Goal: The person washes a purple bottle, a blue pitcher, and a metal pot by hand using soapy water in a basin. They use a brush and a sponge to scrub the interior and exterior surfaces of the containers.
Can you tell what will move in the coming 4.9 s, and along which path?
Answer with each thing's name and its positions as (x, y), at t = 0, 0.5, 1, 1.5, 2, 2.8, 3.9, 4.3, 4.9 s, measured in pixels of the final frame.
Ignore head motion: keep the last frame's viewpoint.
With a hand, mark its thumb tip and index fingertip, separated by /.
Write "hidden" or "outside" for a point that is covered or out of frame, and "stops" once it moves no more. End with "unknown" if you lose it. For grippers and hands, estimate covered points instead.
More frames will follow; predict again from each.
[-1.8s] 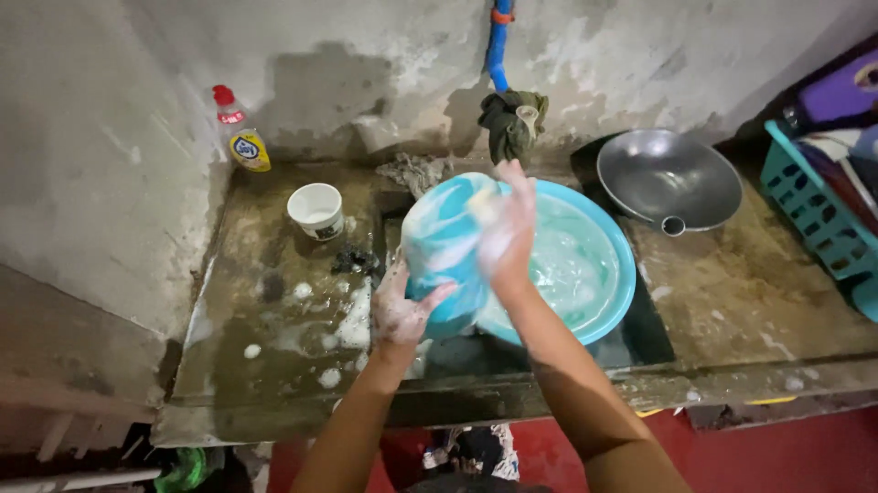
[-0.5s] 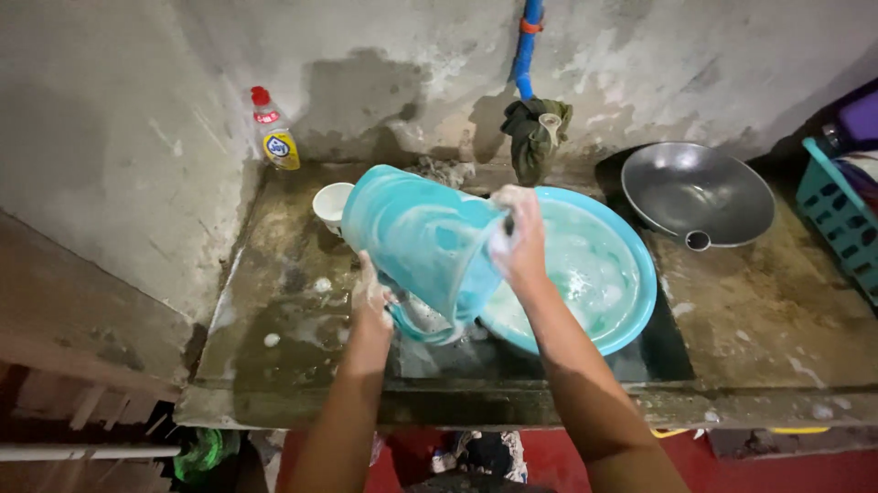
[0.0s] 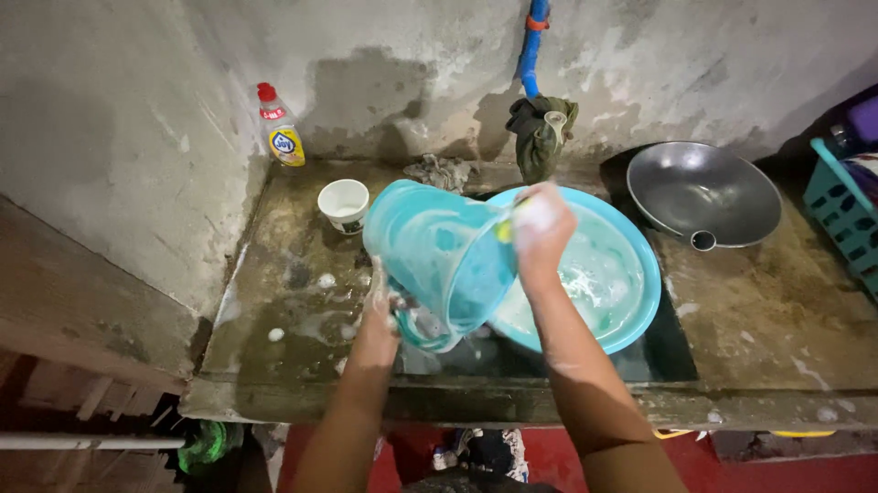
blue plastic pitcher: (439, 257) (437, 256) (474, 273) (472, 268) (469, 264) (485, 267) (471, 270) (466, 268) (544, 257)
yellow sponge: (508, 227) hidden hidden hidden hidden hidden (509, 280) (534, 281) (629, 276)
left hand: (377, 259)/(412, 252) (374, 263)/(395, 279) (433, 272)/(451, 285) (432, 279)/(440, 285) (430, 286)/(439, 270) (431, 268)/(440, 277) (472, 280)/(471, 270) (462, 282)/(481, 285) (528, 281)/(527, 295)
right hand: (522, 215)/(522, 201) (454, 243)/(456, 231) (431, 245)/(433, 236) (436, 271)/(438, 262) (442, 282)/(447, 274) (447, 276)/(451, 271) (495, 266)/(492, 255) (513, 275)/(514, 268) (612, 268)/(606, 272)

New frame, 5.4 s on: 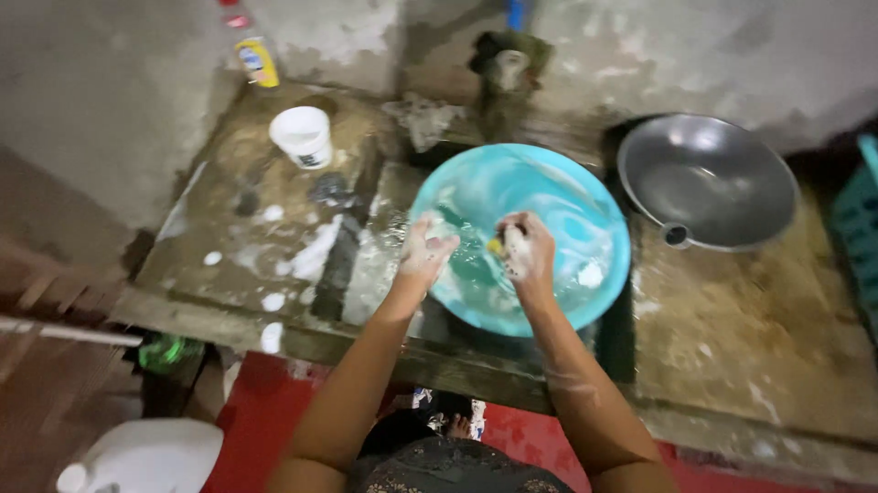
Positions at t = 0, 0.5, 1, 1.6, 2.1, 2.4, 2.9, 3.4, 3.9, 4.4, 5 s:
yellow sponge: (497, 245) (317, 151) (307, 131) (307, 131) (307, 131) (307, 131) (307, 131) (307, 131) (307, 131) (307, 131) (247, 92)
metal wok with tube handle: (707, 181) (707, 181) (707, 181) (707, 181) (715, 194) (637, 208) (351, 225) (284, 218) (287, 258) (307, 222) (300, 208)
small white plastic cup: (302, 137) (302, 137) (302, 137) (302, 137) (302, 137) (302, 137) (302, 137) (302, 137) (302, 137) (302, 137) (274, 92)
dark steel wool scrubber: (331, 190) (331, 190) (331, 190) (331, 190) (331, 190) (331, 190) (342, 187) (352, 184) (361, 182) (338, 96) (340, 119)
left hand: (454, 242)/(429, 221) (325, 197)/(303, 181) (406, 185)/(407, 173) (644, 241)/(611, 205) (679, 270)/(674, 256) (562, 300)/(559, 281) (311, 269)/(295, 251) (194, 249)/(214, 228) (193, 268)/(188, 273) (218, 244)/(215, 249) (242, 279)/(237, 301)
right hand: (511, 230)/(502, 228) (344, 141)/(351, 136) (401, 162)/(400, 158) (680, 217)/(662, 216) (709, 268)/(691, 261) (684, 300)/(651, 285) (393, 329)/(388, 317) (352, 294)/(345, 278) (375, 184)/(373, 178) (337, 99)/(341, 85) (286, 126)/(285, 128)

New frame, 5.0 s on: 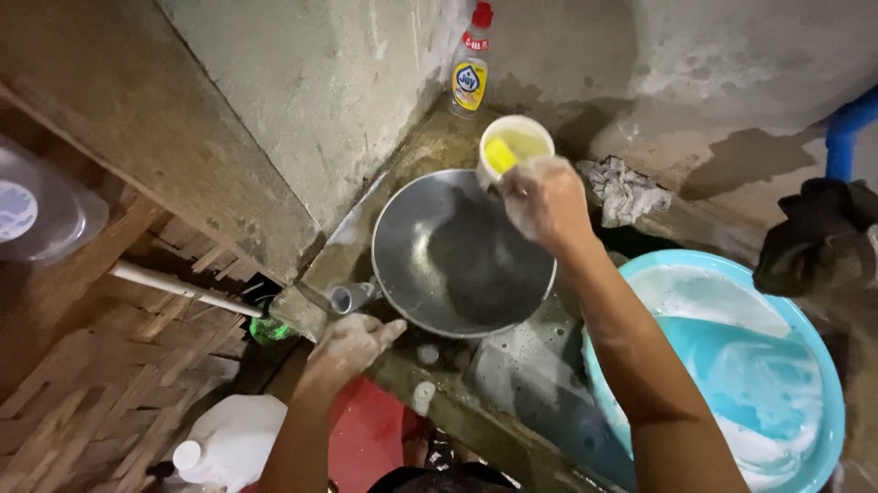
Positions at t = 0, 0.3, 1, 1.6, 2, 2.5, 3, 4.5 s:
yellow sponge: (502, 155) (440, 268) (446, 252) (449, 242) (466, 237) (486, 231) (478, 213) (449, 269)
small white plastic cup: (513, 151) (453, 262) (455, 270) (450, 261) (463, 248) (439, 227) (439, 238) (454, 263)
left hand: (403, 322)/(380, 331) (410, 249)/(453, 248) (443, 250)/(462, 249) (420, 237)/(450, 236) (450, 219)/(435, 199) (400, 214)/(431, 203) (399, 222)/(432, 217) (434, 237)/(458, 243)
right hand: (512, 191)/(512, 193) (461, 297)/(454, 288) (457, 285)/(448, 267) (457, 236)/(449, 230) (455, 279)/(463, 246) (489, 222)/(483, 208) (481, 226)/(484, 206) (456, 268)/(452, 249)

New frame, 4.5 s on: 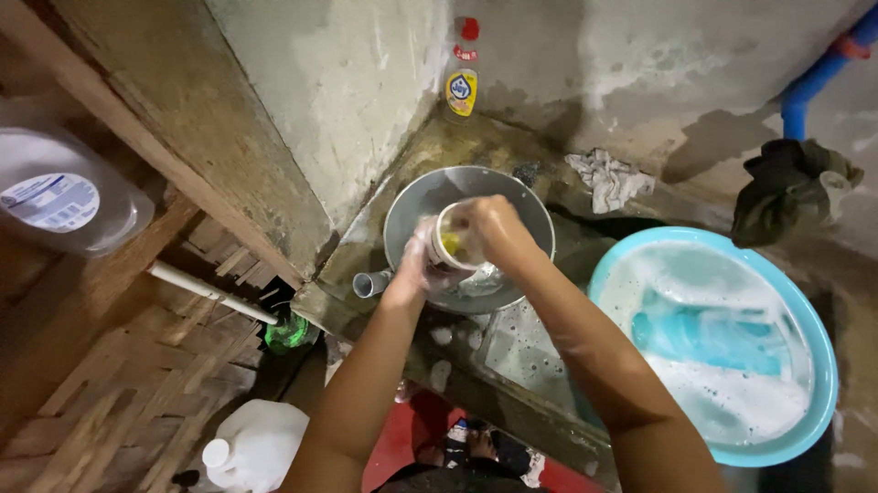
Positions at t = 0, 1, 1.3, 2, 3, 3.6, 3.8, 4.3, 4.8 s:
yellow sponge: (451, 242) (492, 202) (505, 189) (463, 251) (425, 228) (457, 226) (474, 240) (471, 246) (437, 227)
metal wok with tube handle: (469, 238) (469, 238) (469, 238) (469, 238) (467, 232) (498, 256) (501, 251) (501, 248) (501, 242)
small white plastic cup: (456, 237) (456, 234) (454, 223) (486, 126) (494, 146) stops
left hand: (435, 216)/(458, 222) (436, 215)/(455, 216) (415, 202)/(438, 205) (448, 196)/(447, 187) (366, 225)/(369, 238) (403, 210)/(395, 217) stops
right hand: (458, 238)/(453, 222) (447, 244)/(447, 230) (509, 180)/(505, 183) (506, 138)/(513, 135) (428, 248)/(421, 222) (455, 219)/(456, 219) (470, 213)/(472, 213) (481, 243)/(482, 237) (457, 239)/(455, 223)

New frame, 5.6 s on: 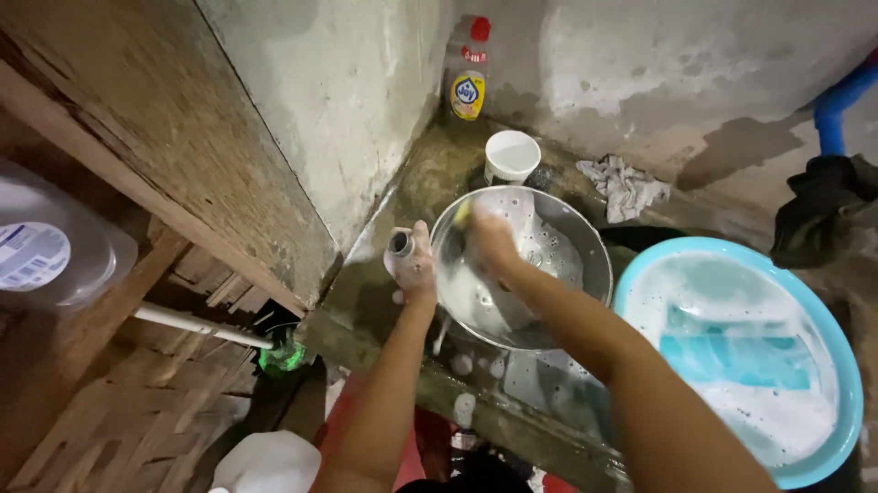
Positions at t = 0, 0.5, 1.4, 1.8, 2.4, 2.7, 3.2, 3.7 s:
yellow sponge: (465, 214) (448, 233) (493, 245) (494, 243) (533, 271) (473, 296) (436, 277) (436, 283)
metal wok with tube handle: (520, 268) (524, 269) (534, 282) (528, 284) (521, 283) (516, 281) (514, 274) (522, 282)
left hand: (420, 225)/(420, 238) (422, 221)/(422, 230) (460, 228)/(451, 245) (437, 235)/(431, 249) (428, 242)/(424, 253) (420, 242)/(413, 257) (409, 239)/(408, 255) (413, 237)/(415, 254)
right hand: (467, 227)/(471, 219) (447, 244)/(443, 232) (502, 275)/(502, 248) (498, 254)/(502, 231) (490, 297)/(491, 263) (477, 326)/(481, 319) (443, 286)/(437, 265) (438, 299)/(434, 288)

